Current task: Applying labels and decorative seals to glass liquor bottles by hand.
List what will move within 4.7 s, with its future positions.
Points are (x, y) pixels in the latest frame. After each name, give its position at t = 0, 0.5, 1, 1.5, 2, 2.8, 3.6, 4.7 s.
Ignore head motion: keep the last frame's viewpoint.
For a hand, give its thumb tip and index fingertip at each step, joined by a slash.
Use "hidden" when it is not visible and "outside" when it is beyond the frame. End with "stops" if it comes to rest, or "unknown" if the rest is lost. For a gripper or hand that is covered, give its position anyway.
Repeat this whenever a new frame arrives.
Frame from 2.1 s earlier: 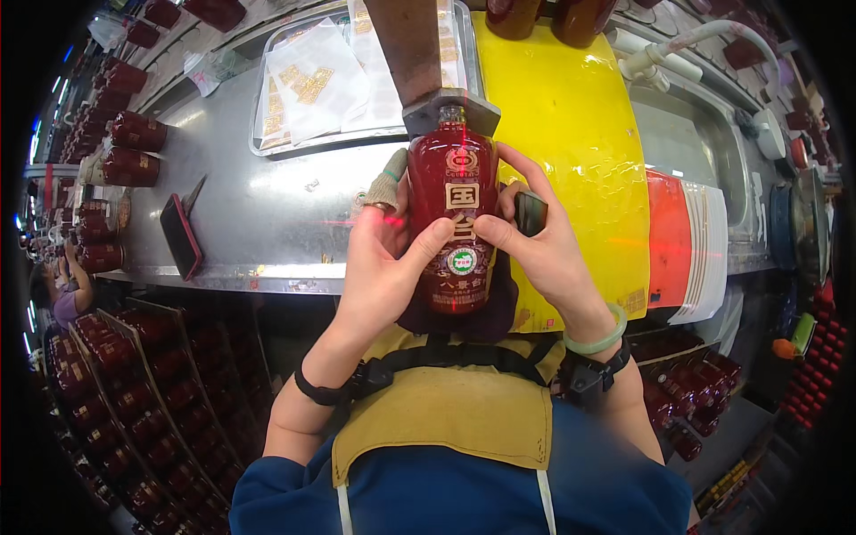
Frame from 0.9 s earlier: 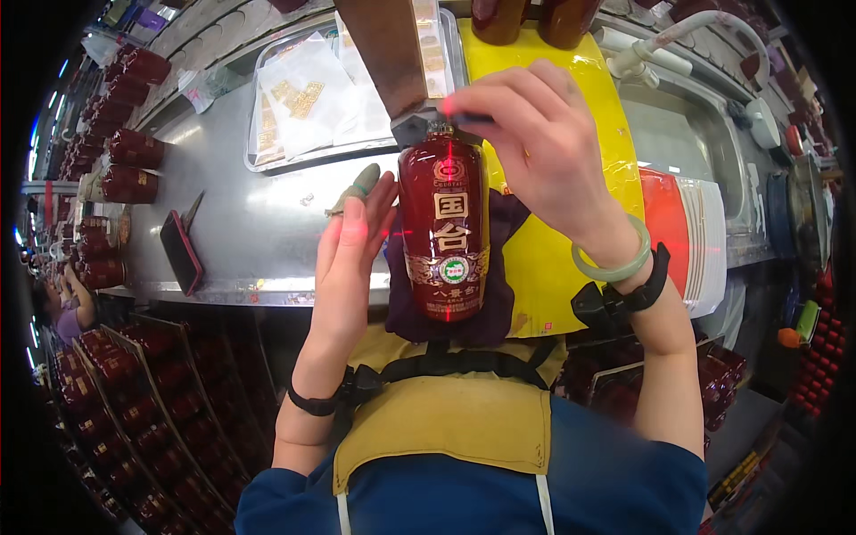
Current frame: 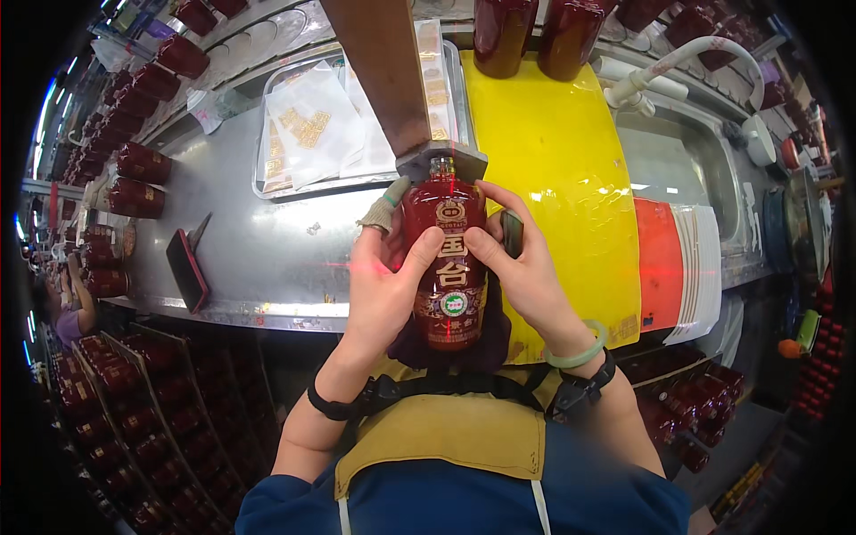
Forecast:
dark green scraper: (512, 233) (432, 307) (460, 210) (546, 209) (470, 136) (476, 205) hidden (521, 212)
left hand: (438, 232)/(408, 184) (317, 216)/(358, 186) (327, 225)/(366, 192) (452, 305)/(450, 197) (374, 202)/(380, 172) unknown
right hand: (463, 236)/(477, 190) (464, 319)/(449, 309) (480, 213)/(479, 189) (554, 204)/(563, 176) (488, 149)/(477, 126) (478, 208)/(473, 170) (446, 304)/(422, 295) (525, 200)/(533, 182)

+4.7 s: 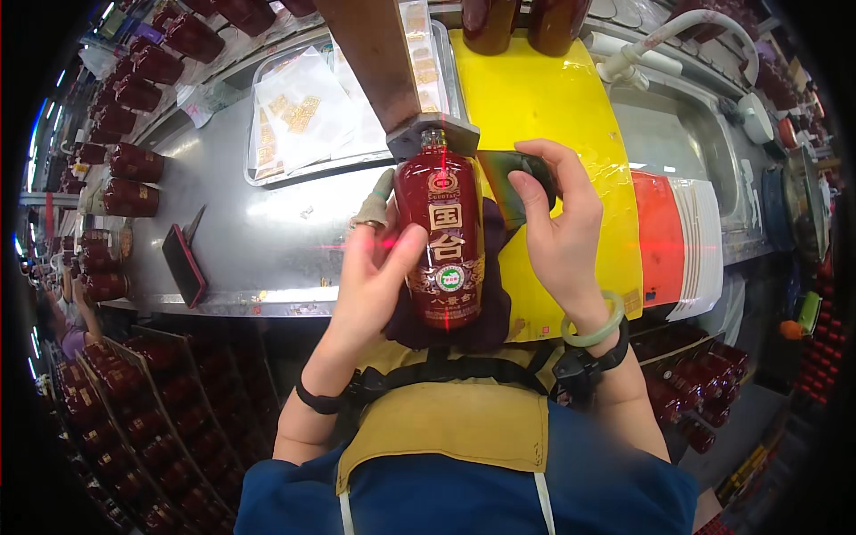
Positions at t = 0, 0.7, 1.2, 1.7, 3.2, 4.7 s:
dark green scraper: (516, 183) (465, 200) (443, 315) (430, 320) (439, 332) (558, 264)
left hand: (416, 225)/(395, 174) (450, 353)/(377, 229) (453, 301)/(401, 224) (456, 300)/(396, 234) (442, 296)/(410, 230) (331, 122)/(307, 97)
right hand: (520, 171)/(527, 152) (480, 246)/(465, 228) (483, 317)/(461, 318) (465, 326)/(445, 302) (485, 327)/(470, 330) (518, 253)/(533, 247)

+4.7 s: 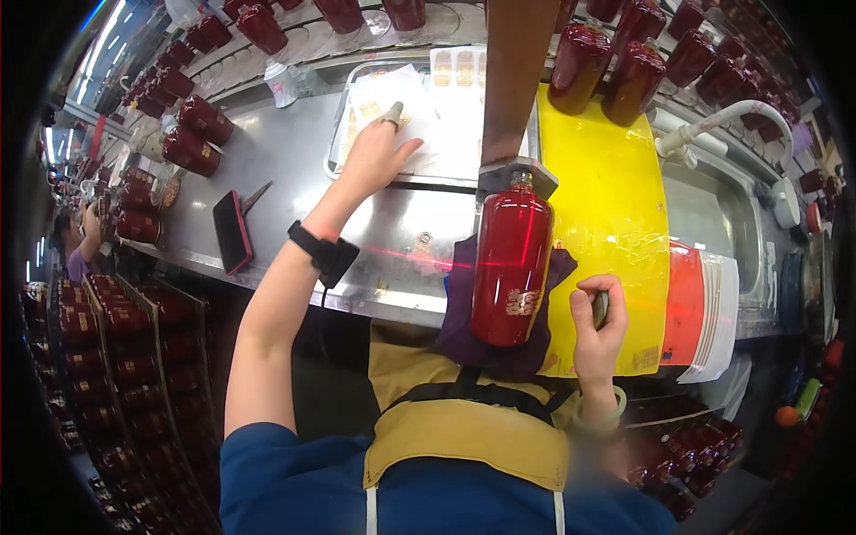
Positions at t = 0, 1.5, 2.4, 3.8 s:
dark green scraper: (599, 309) (610, 276) (535, 349) (573, 262)
square gold character decal: hidden (413, 166) (508, 260) (518, 257)
left hand: (416, 140)/(398, 110) (400, 169)/(399, 131) (435, 287)/(433, 190) (499, 241)/(486, 198)
right hand: (567, 294)/(581, 291) (570, 258)/(584, 253) (518, 350)/(498, 329) (525, 253)/(547, 211)

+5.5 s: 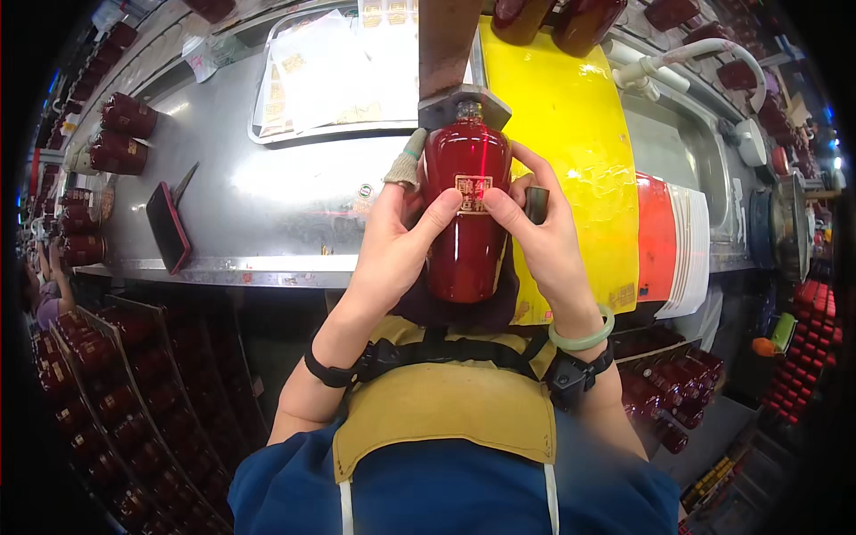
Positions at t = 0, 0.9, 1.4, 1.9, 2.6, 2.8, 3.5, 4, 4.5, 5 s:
dark green scraper: (536, 205) (496, 265) (496, 264) (527, 239) (531, 195) (532, 196) (511, 172) (496, 169) (482, 165) (470, 283)
left hand: (457, 193)/(427, 141) (459, 202)/(426, 140) (462, 201)/(425, 142) (416, 178)/(400, 138) (459, 192)/(434, 146) (460, 193)/(434, 143) (475, 209)/(440, 153) (326, 185)/(358, 144) (333, 159)/(383, 129) (465, 179)/(441, 120)
right hand: (481, 196)/(503, 153) (501, 246)/(503, 225) (497, 247)/(504, 226) (542, 220)/(543, 198) (486, 192)/(508, 186) (485, 193)/(508, 189) (529, 175)/(510, 125) (473, 277)/(455, 263) (511, 174)/(502, 157) (516, 283)/(489, 274)

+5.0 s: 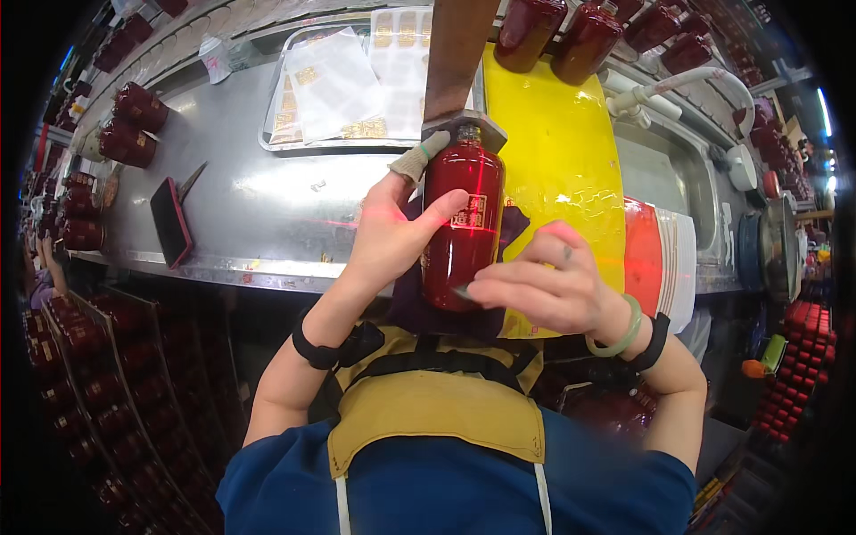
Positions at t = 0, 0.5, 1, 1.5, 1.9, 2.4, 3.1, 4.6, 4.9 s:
red glass bottle with gold labels: (463, 222) (462, 219) (463, 231) (469, 223) (453, 230) (104, 200) (111, 196) (93, 196) hidden
dark green scraper: (463, 292) (446, 262) (439, 183) (555, 110) (584, 164) (615, 210) (559, 27) hidden hidden
plain red glass bottle: (528, 33) (528, 33) (528, 33) (528, 33) (528, 33) (528, 33) (530, 38) (459, 240) (444, 236)
left hand: (463, 197)/(444, 141) (451, 174)/(450, 144) (361, 155)/(410, 157) (398, 141)/(443, 163) (483, 190)/(478, 184) (104, 178)/(92, 186) (99, 171)/(93, 168) (467, 214)/(442, 176) (470, 217)/(445, 173)
right hand: (505, 293)/(480, 284) (484, 284)/(458, 268) (458, 185)/(450, 165) (561, 116)/(565, 97) (579, 165)/(595, 142) (620, 209)/(628, 190) (553, 37)/(570, 17) (496, 205)/(488, 171) (491, 200)/(490, 171)

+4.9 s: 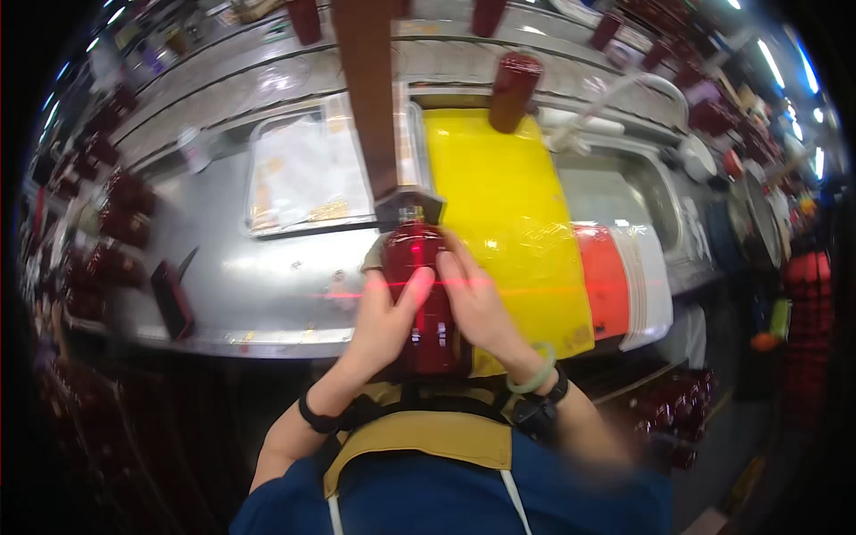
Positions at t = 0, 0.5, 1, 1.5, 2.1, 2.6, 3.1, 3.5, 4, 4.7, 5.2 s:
plain red glass bottle: (420, 294) (396, 280) (378, 304) (394, 293) (366, 310) (366, 312) (374, 305) (376, 298) (398, 303) stops
large wet decal paper sheet: (597, 198) (597, 198) (597, 198) (597, 203) (600, 200) (601, 199) (601, 202) (610, 197) (627, 191) (680, 187) (717, 166)
left hand: (426, 274)/(403, 239) (435, 314)/(409, 274) (408, 340)/(349, 270) (437, 321)/(367, 259) (399, 353)/(332, 296) (398, 350)/(328, 297) (400, 344)/(337, 289) (397, 342)/(351, 290) (416, 308)/(353, 241) (578, 182)/(553, 178) (597, 170)/(565, 182)
right hand: (443, 256)/(444, 230) (524, 231)/(529, 225) (604, 210)/(596, 193) (596, 217)/(597, 205) (605, 220)/(600, 203) (615, 223)/(608, 210) (615, 219)/(613, 219) (618, 208)/(616, 204) (630, 189)/(629, 186) (679, 166)/(679, 159) (726, 117)/(725, 107)

